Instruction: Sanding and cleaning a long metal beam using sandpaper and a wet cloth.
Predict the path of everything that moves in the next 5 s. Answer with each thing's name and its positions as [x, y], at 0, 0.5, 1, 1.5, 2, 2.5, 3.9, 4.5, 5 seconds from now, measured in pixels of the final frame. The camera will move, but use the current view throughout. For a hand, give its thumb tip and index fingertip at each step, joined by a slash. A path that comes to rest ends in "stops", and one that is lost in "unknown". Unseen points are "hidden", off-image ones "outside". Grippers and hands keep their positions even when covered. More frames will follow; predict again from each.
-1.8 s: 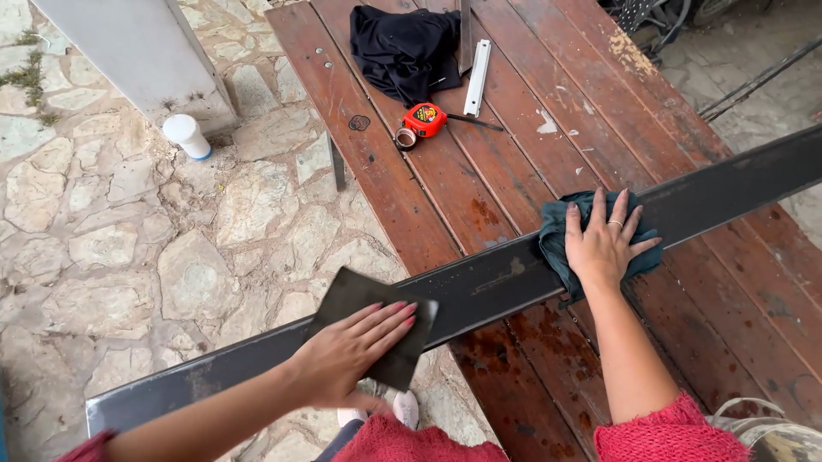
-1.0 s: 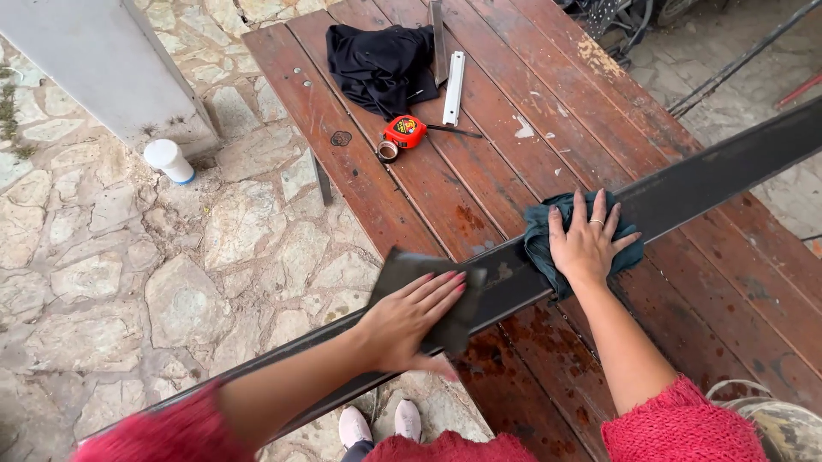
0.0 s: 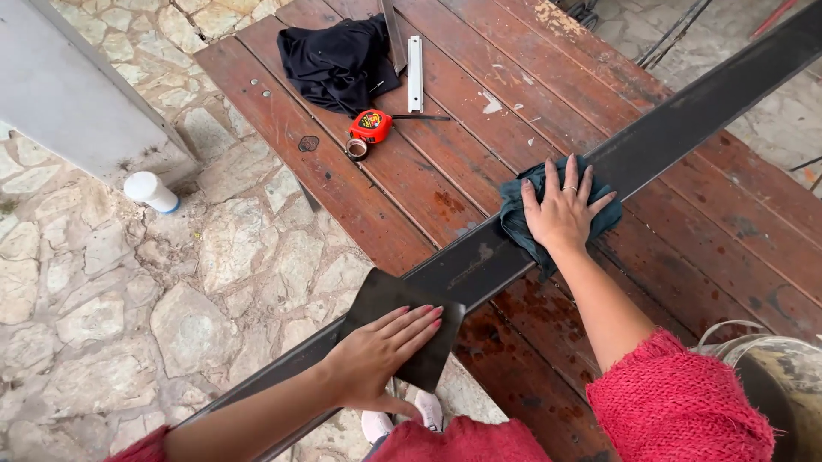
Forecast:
dark sandpaper sheet: [401, 330] [419, 323] [445, 280] [463, 256] [448, 289] [481, 255] [495, 244] [458, 270] [430, 306]
dark teal cloth: [556, 209] [553, 210] [553, 211] [550, 211] [554, 212] [552, 211] [608, 172] stops
left hand: [427, 425]/[445, 321] [442, 412]/[460, 309] [474, 362]/[484, 268] [496, 336]/[494, 243] [487, 371]/[479, 269] [519, 333]/[511, 240] [510, 329]/[525, 243] [483, 356]/[496, 264] [456, 395]/[478, 288]
right hand: [522, 182]/[546, 165] [524, 185]/[544, 165] [519, 182]/[544, 161] [518, 183]/[544, 161] [525, 183]/[545, 164] [528, 181]/[547, 162] [582, 140]/[605, 128] stops

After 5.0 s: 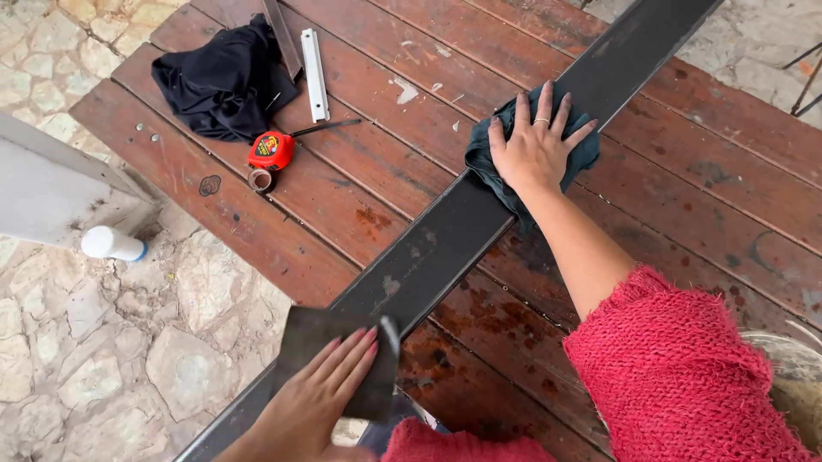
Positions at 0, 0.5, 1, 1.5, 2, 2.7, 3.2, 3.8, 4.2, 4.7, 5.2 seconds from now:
dark sandpaper sheet: [337, 363] [408, 264] [399, 266] [342, 357] [406, 246] [372, 288] [402, 251] [362, 291] [353, 353] [376, 331] [404, 278]
left hand: [385, 454]/[382, 337] [448, 354]/[446, 246] [442, 356]/[435, 250] [426, 360]/[397, 283] [451, 192]/[415, 160] [436, 267]/[402, 221] [458, 200]/[417, 164] [418, 235]/[378, 199] [418, 305]/[369, 265] [449, 292]/[384, 248] [467, 232]/[405, 196]

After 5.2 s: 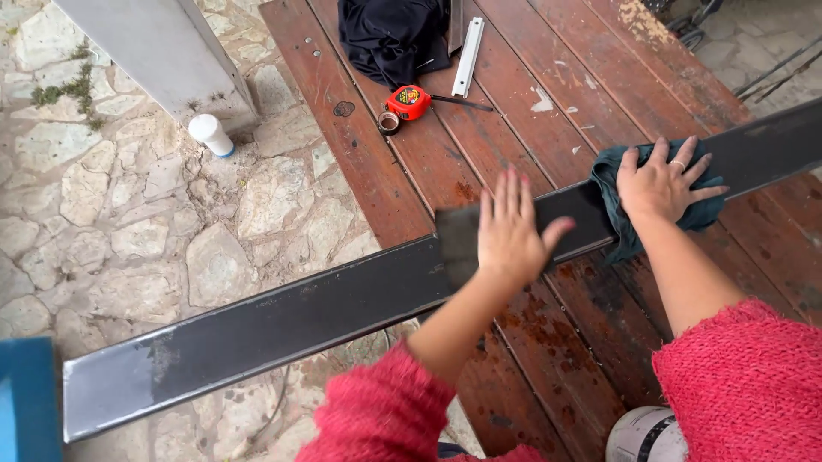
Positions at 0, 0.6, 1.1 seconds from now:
dark sandpaper sheet: [488, 244] [518, 243] [479, 263]
left hand: [570, 225]/[522, 175] [596, 220]/[556, 173] [560, 247]/[520, 197]

